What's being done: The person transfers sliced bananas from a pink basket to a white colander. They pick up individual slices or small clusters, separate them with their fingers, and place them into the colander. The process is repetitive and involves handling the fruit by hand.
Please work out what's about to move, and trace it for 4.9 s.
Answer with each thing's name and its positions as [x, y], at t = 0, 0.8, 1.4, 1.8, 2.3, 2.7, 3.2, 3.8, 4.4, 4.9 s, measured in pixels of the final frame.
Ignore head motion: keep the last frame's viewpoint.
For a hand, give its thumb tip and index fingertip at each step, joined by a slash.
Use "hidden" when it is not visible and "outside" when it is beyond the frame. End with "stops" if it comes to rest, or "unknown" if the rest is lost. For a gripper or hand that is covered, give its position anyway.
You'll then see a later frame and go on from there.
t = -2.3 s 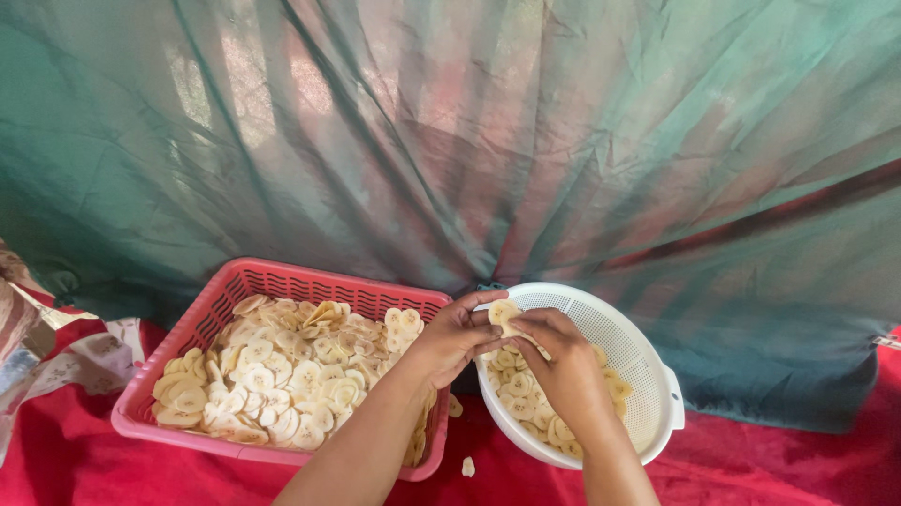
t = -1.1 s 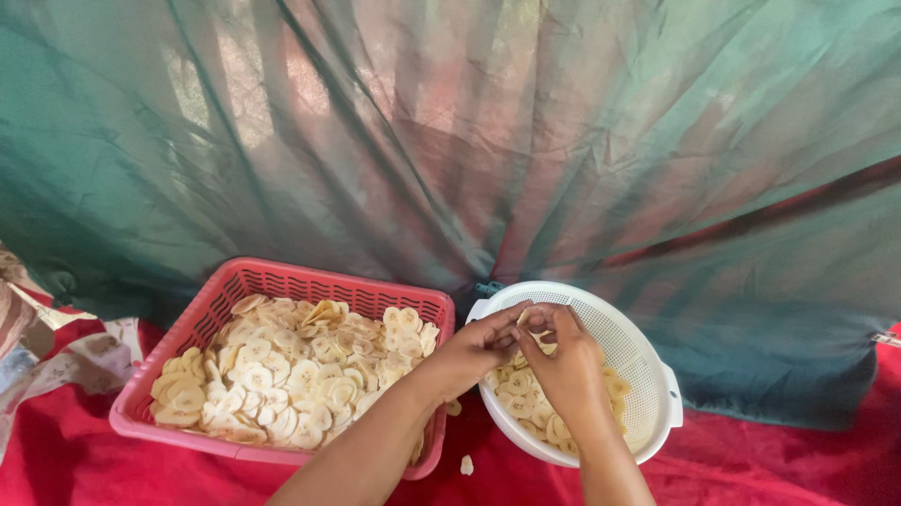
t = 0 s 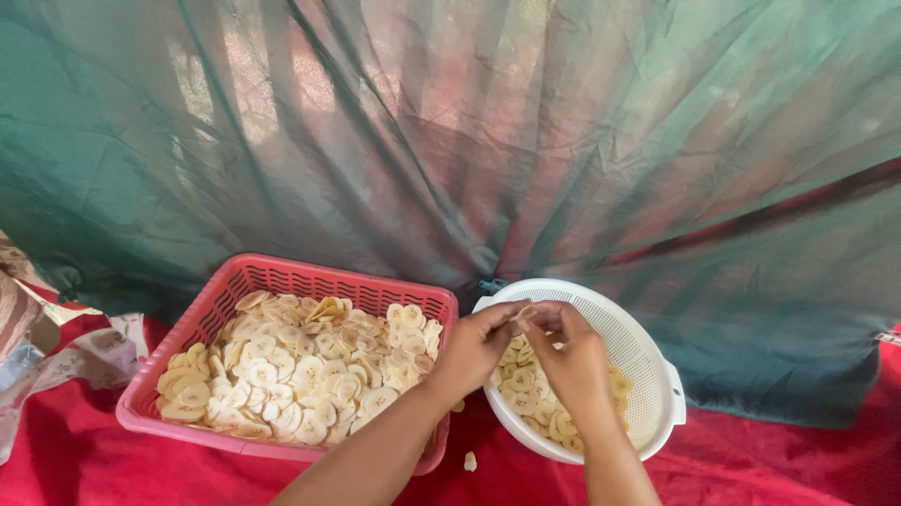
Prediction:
small stack of banana slices: [520, 320] [520, 320] [538, 317] [537, 321] [528, 323] [516, 324] [524, 325] hidden hidden hidden
small stack of banana slices: hidden hidden hidden hidden hidden hidden hidden hidden [335, 294] [510, 318]
left hand: [513, 327]/[526, 304] [510, 317]/[518, 310] [513, 323]/[524, 315] [521, 328]/[524, 317] [518, 328]/[526, 318] [509, 321]/[514, 298] [526, 337]/[519, 293] [396, 285]/[402, 270] [334, 283]/[326, 283] [504, 315]/[521, 306]
right hand: [523, 325]/[531, 310] [542, 323]/[542, 302] [549, 320]/[548, 311] [550, 320]/[548, 311] [532, 329]/[532, 309] [580, 313]/[588, 304] [532, 327]/[532, 319] [587, 305]/[595, 294] [578, 309]/[582, 301] [514, 330]/[517, 303]

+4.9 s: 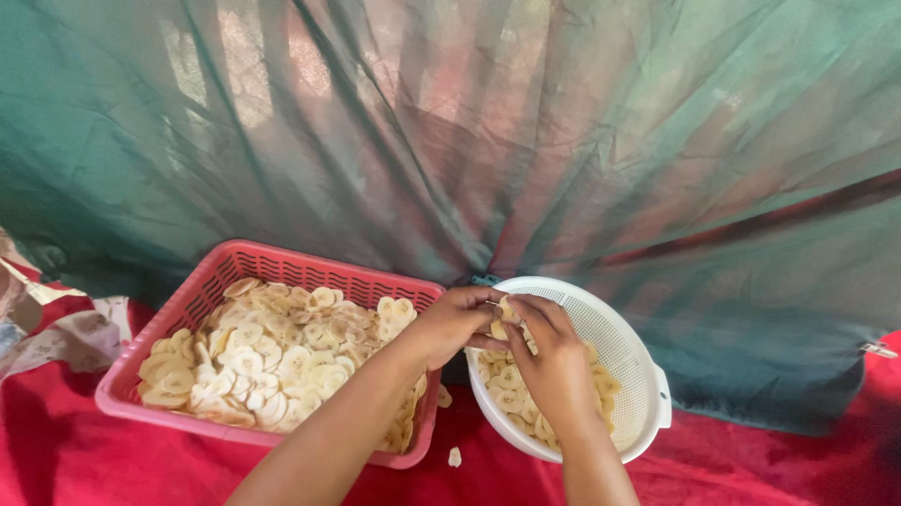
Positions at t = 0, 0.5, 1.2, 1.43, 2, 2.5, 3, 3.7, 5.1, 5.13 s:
small stack of banana slices: [504, 316] [510, 327] [498, 304] [503, 303] [493, 299] [501, 307] [499, 305] [516, 325] hidden hidden
left hand: [498, 313]/[515, 305] [500, 326]/[517, 322] [487, 317]/[502, 286] [496, 319]/[506, 292] [489, 303]/[497, 286] [495, 312]/[505, 297] [485, 305]/[498, 301] [503, 319]/[510, 316] [399, 379]/[415, 373] [400, 378]/[415, 373]
right hand: [508, 328]/[512, 302] [510, 332]/[515, 309] [505, 335]/[512, 314] [499, 330]/[508, 315] [528, 321]/[542, 319] [549, 309]/[553, 301] [506, 332]/[505, 317] [521, 325]/[527, 306] [545, 309]/[548, 308] [545, 309]/[548, 308]

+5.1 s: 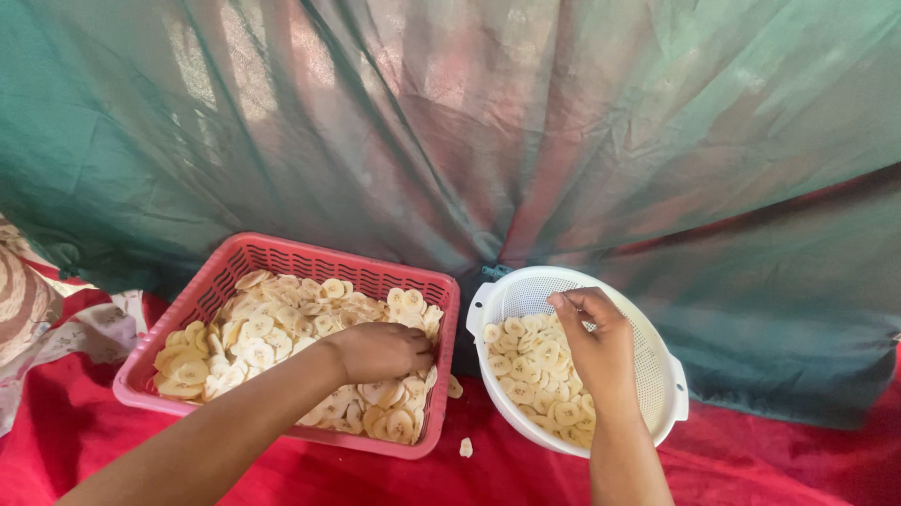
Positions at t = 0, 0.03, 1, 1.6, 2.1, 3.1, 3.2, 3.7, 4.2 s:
left hand: [404, 371]/[420, 365] [405, 370]/[420, 365] [491, 294]/[516, 298] [496, 306]/[520, 295] [505, 320]/[517, 295] [502, 319]/[515, 304] [499, 320]/[512, 301] stops
right hand: [552, 300]/[556, 300] [552, 300]/[556, 300] [508, 324]/[505, 299] [569, 300]/[573, 284] [518, 319]/[515, 301] [523, 320]/[520, 297] [538, 309]/[551, 289] [524, 319]/[521, 303] [571, 302]/[589, 289]

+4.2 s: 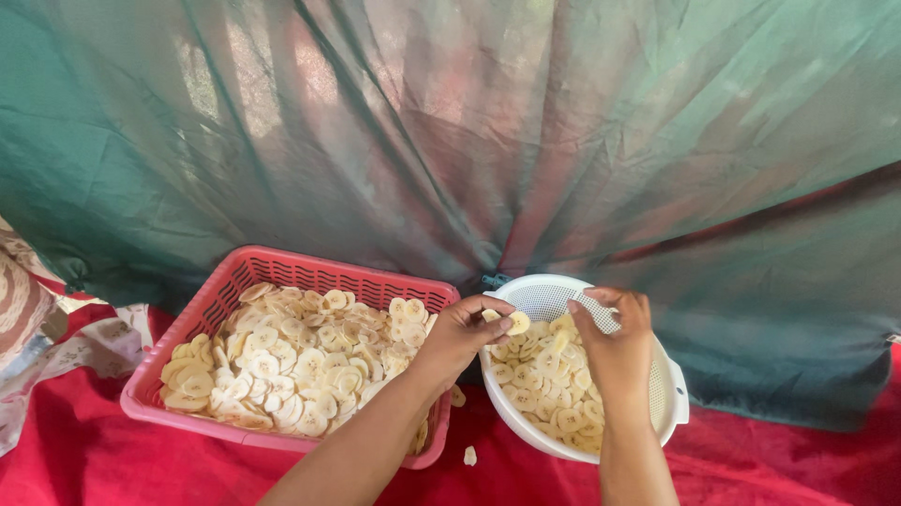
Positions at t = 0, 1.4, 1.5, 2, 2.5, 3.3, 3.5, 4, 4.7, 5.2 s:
large clump of banana slices: hidden hidden hidden hidden [367, 366] [441, 331] [491, 353] [501, 313] [503, 311] [510, 318]
left hand: [508, 322]/[512, 313] [368, 366]/[363, 333] [355, 391]/[363, 338] [353, 412]/[371, 382] [363, 384]/[373, 355] [439, 334]/[453, 313] [494, 354]/[509, 332] [502, 302]/[515, 289] [486, 285]/[512, 281] [500, 300]/[516, 295]
right hand: [574, 308]/[591, 295] [552, 314]/[561, 304] [552, 314]/[559, 304] [554, 312]/[556, 303] [553, 313]/[556, 302] [520, 333]/[515, 308] [526, 326]/[518, 316] [592, 296]/[583, 296] [539, 324]/[537, 300] [542, 323]/[542, 302]

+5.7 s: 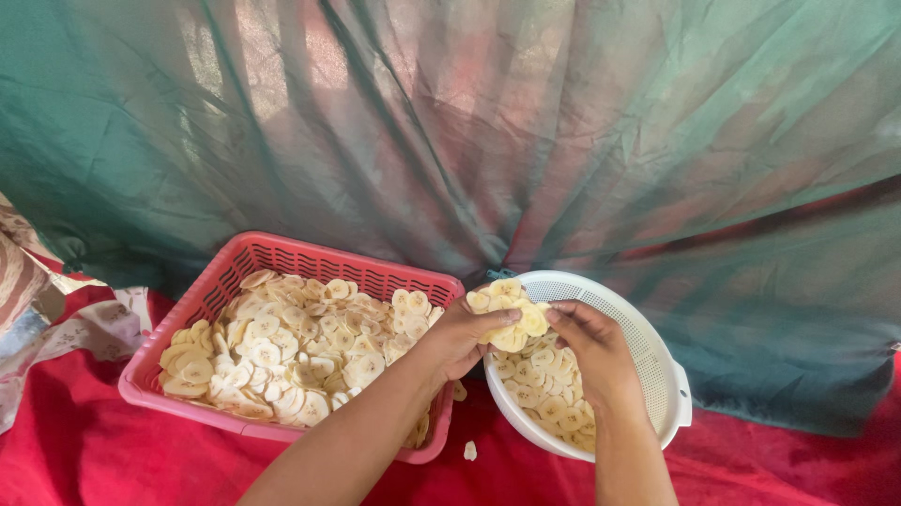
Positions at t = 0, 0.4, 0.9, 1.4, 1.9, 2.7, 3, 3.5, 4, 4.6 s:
large clump of banana slices: [508, 315] [491, 295] [500, 309] [496, 303] [499, 307] [500, 304] [494, 297] [504, 313] [498, 304] [507, 331]
left hand: [516, 313]/[520, 291] [496, 293]/[500, 281] [513, 315]/[513, 287] [502, 310]/[505, 283] [513, 309]/[512, 286] [508, 306]/[509, 281] [488, 300]/[496, 278] [514, 314]/[518, 290] [487, 284]/[503, 278] [498, 292]/[519, 307]
right hand: [550, 317]/[545, 312] [554, 314]/[559, 306] [534, 319]/[530, 301] [528, 324]/[531, 307] [534, 317]/[535, 302] [541, 321]/[543, 306] [554, 309]/[552, 296] [535, 315]/[531, 294] [577, 294]/[565, 306] [519, 332]/[525, 318]

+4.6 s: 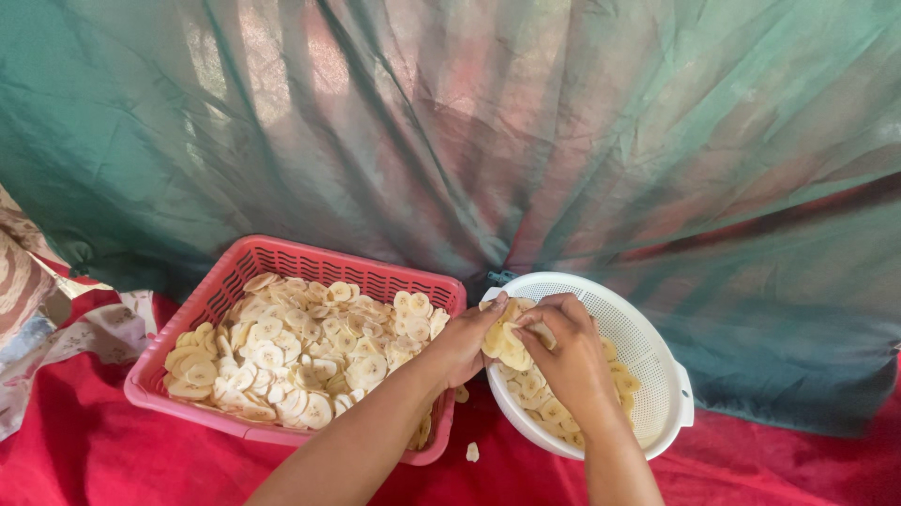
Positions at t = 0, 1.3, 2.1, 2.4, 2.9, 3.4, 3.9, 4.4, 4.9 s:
large clump of banana slices: [508, 333] [517, 330] [519, 347] [519, 348] [517, 338] [502, 323] [513, 334] [505, 315] [514, 325]
left hand: [499, 294]/[521, 309] [517, 318]/[529, 305] [533, 358]/[539, 310] [528, 362]/[531, 310] [532, 345]/[533, 296] [512, 308]/[517, 298] [510, 338]/[527, 302] [502, 314]/[510, 283] [519, 330]/[523, 290]
right hand: [520, 334]/[526, 320] [542, 317]/[544, 312] [513, 343]/[515, 316] [507, 345]/[514, 336] [563, 319]/[561, 303] [577, 308]/[584, 295] [527, 335]/[529, 312] [579, 308]/[584, 293] [539, 327]/[547, 305]

